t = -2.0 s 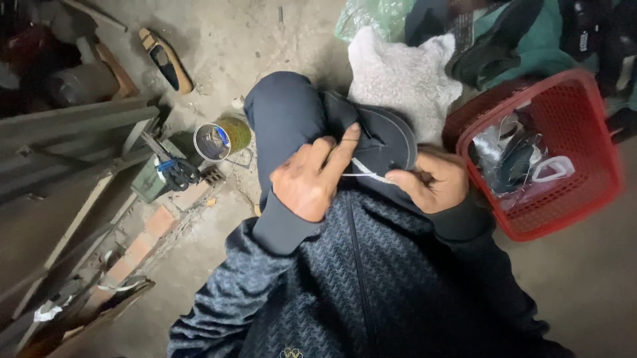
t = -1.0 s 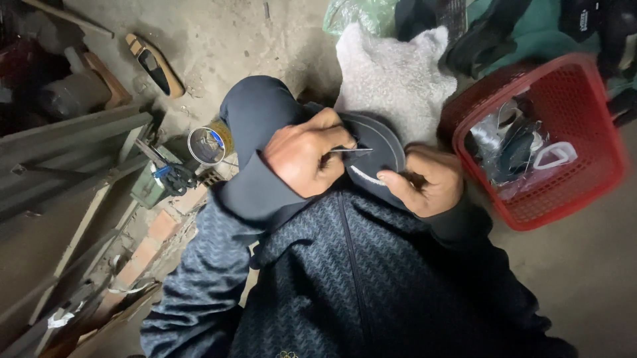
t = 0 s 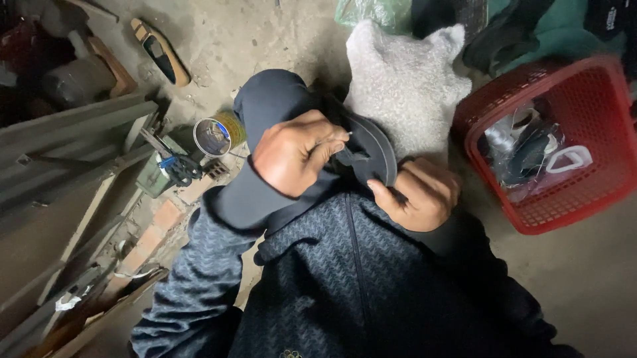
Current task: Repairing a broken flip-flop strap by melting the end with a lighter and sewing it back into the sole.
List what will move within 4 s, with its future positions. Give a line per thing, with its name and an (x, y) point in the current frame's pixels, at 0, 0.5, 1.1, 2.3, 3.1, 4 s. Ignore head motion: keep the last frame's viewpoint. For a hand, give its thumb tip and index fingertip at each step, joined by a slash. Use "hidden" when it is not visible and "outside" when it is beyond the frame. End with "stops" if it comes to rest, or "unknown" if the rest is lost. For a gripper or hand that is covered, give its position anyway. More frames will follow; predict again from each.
black flip-flop: (363, 149) (358, 144) (345, 156) (352, 158) (345, 136) (325, 149)
sewing awl: (324, 142) (293, 175) (307, 202) (333, 165) (313, 172) (288, 187)
left hand: (341, 138)/(347, 139) (330, 173)/(344, 163) (301, 183)/(309, 188) (355, 182)/(358, 181) (338, 164)/(340, 166) (315, 178)/(319, 183)
right hand: (367, 179)/(404, 198) (366, 181)/(400, 200) (345, 204)/(382, 219) (353, 207)/(393, 221) (341, 172)/(379, 198) (325, 177)/(315, 174)

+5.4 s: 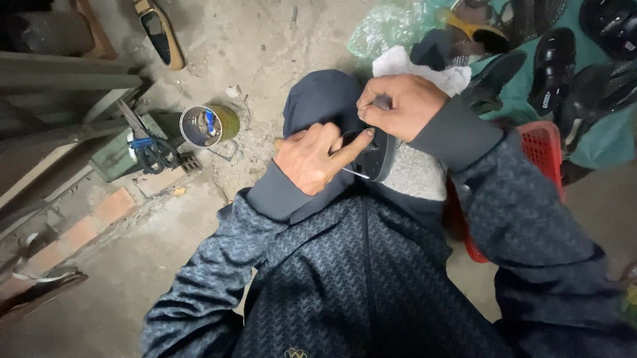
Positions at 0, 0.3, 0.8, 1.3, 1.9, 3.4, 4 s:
black flip-flop: (372, 151) (371, 154) (367, 159) (376, 159) (382, 156) stops
sewing awl: (344, 169) (351, 167) (320, 150) (325, 155) (353, 183) (378, 124) (376, 125)
thin dark thread: (364, 117) (354, 127) (357, 154) (361, 142) (368, 130) (429, 165) (430, 166)
left hand: (341, 146)/(367, 134) (352, 138)/(359, 138) (348, 156)/(351, 163) (344, 151)/(352, 148) (349, 156)/(379, 143) (385, 129)/(379, 137) (384, 135)/(379, 141)
right hand: (367, 109)/(361, 107) (360, 115)/(357, 110) (367, 151)/(369, 147) (372, 133)/(373, 133) (370, 116)/(366, 111) (493, 187)/(507, 219) (508, 193)/(511, 217)

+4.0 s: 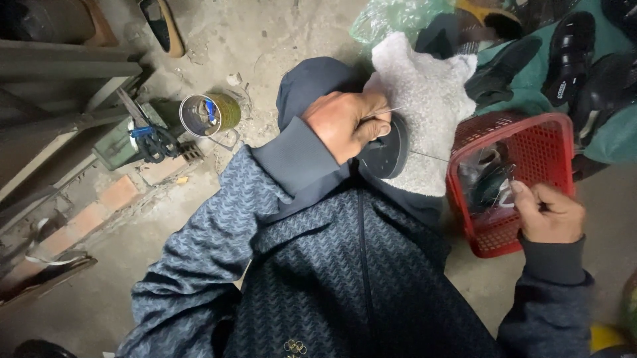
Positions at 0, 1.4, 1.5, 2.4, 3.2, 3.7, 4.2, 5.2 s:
black flip-flop: (384, 147) (386, 150) (403, 152) (451, 159) (454, 159) (453, 158) (417, 151) (423, 149)
sewing awl: (374, 113) (350, 130) (358, 132) (434, 136) (436, 143) (441, 146) (395, 175) (367, 147)
thin dark thread: (432, 157) (444, 172) hidden hidden hidden hidden hidden hidden
left hand: (382, 124)/(377, 131) (373, 128)/(376, 133) (388, 130)/(393, 138) (458, 137)/(457, 142) (466, 143)/(461, 148) (474, 154)/(470, 144) (423, 191)/(414, 172) (398, 145)/(394, 142)
right hand: (516, 187)/(517, 211) (463, 162)/(448, 179) (521, 158)/(483, 187) (461, 180)/(445, 165) (462, 186)/(461, 189) (461, 177)/(461, 197) (465, 173)/(458, 201) (450, 183)/(448, 207)

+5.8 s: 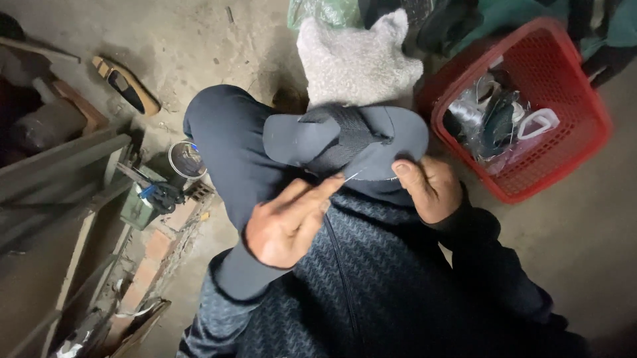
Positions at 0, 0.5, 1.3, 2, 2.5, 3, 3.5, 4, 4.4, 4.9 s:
black flip-flop: (346, 142) (350, 139) (344, 138) (306, 138) (297, 143) (290, 139) (286, 137) (283, 150) (272, 155) (287, 158)
sewing awl: (338, 186) hidden hidden (281, 160) (277, 159) (281, 158) (269, 164) (220, 198) (232, 195) (278, 164)
thin dark thread: hidden hidden hidden hidden hidden hidden hidden (263, 169) (269, 174) (288, 169)
left hand: (321, 203)/(336, 183) (336, 185)/(358, 168) (312, 180)/(340, 161) (283, 162)/(287, 161) (281, 163)/(278, 165) (280, 161)/(280, 166) (288, 169)/(256, 174) (239, 195)/(211, 210) (244, 186)/(224, 209) (272, 155)/(266, 134)
right hand: (401, 166)/(409, 191) (396, 166)/(404, 187) (354, 176)/(375, 168) (315, 183)/(332, 155) (327, 160)/(332, 156) (318, 156)/(308, 147) (313, 161)/(297, 126) (324, 169)/(312, 163) (358, 213)/(345, 218) (313, 182)/(327, 146)

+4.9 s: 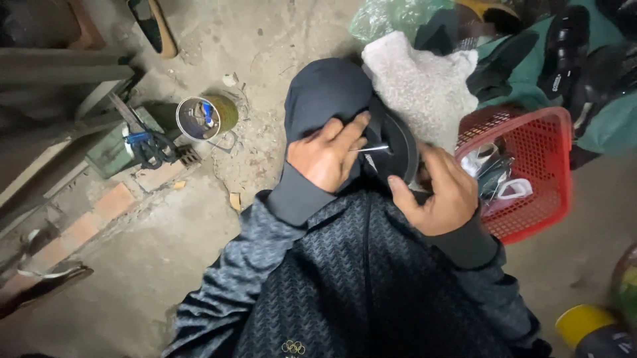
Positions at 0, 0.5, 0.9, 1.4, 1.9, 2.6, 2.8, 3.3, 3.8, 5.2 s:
black flip-flop: (388, 147) (402, 146) (409, 144) (437, 147) (426, 143) (425, 137) (423, 138) (428, 138) (406, 136) (384, 136)
sewing awl: (362, 150) (365, 203) (398, 216) (421, 171) (403, 151) (367, 155) (381, 156) (402, 138) (377, 171) (343, 172)
thin dark thread: (367, 159) (390, 160) hidden hidden hidden (414, 143) (411, 147) (405, 154) (401, 160) (364, 166)
left hand: (359, 140)/(362, 118) (383, 191)/(379, 201) (431, 206)/(432, 206) (422, 149)/(438, 133) (417, 147)/(415, 139) (397, 147)/(402, 139) (404, 142)/(410, 126) (426, 139)/(424, 138) (398, 173)/(388, 178) (351, 168)/(351, 168)
right hand: (390, 177)/(414, 148) (420, 166)/(415, 153) (434, 167)/(422, 158) (443, 165)/(432, 151) (440, 163)/(434, 164) (451, 157)/(436, 152) (448, 157)/(435, 151) (449, 157)/(437, 147) (444, 161)/(431, 155) (370, 165)/(368, 162)

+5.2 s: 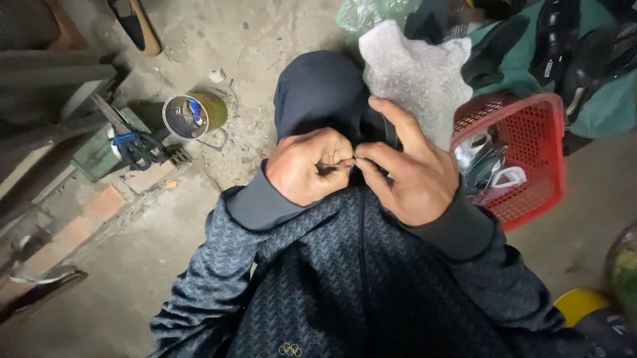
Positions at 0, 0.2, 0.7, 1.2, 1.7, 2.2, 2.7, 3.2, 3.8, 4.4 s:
black flip-flop: (374, 127) (371, 125) (374, 132) (374, 132) (379, 135) (380, 137) (395, 131) (432, 126) (434, 130) (426, 130)
sewing awl: (333, 166) (319, 152) (329, 152) (330, 153) (326, 154) (332, 145) (364, 153) (394, 152) (409, 155) (421, 157)
thin dark thread: (354, 159) (356, 153) (371, 172) (366, 176) (392, 168) (434, 150) (443, 147) hidden hidden hidden
left hand: (342, 162)/(341, 161) (340, 153)/(333, 158) (354, 152)/(365, 177) (360, 169)/(365, 172) (355, 167)/(358, 163) (363, 162)/(362, 165) (388, 165)/(385, 169) (423, 157)/(425, 157) (438, 154)/(439, 157) (448, 153)/(451, 153)
right hand: (360, 158)/(359, 154) (365, 154)/(367, 152) (377, 172)/(368, 171) (374, 181)/(364, 178) (414, 165)/(427, 169) (553, 145)/(551, 189) (463, 151)/(480, 128) (586, 133)/(529, 165) (449, 174)/(458, 172) (455, 164)/(461, 183)

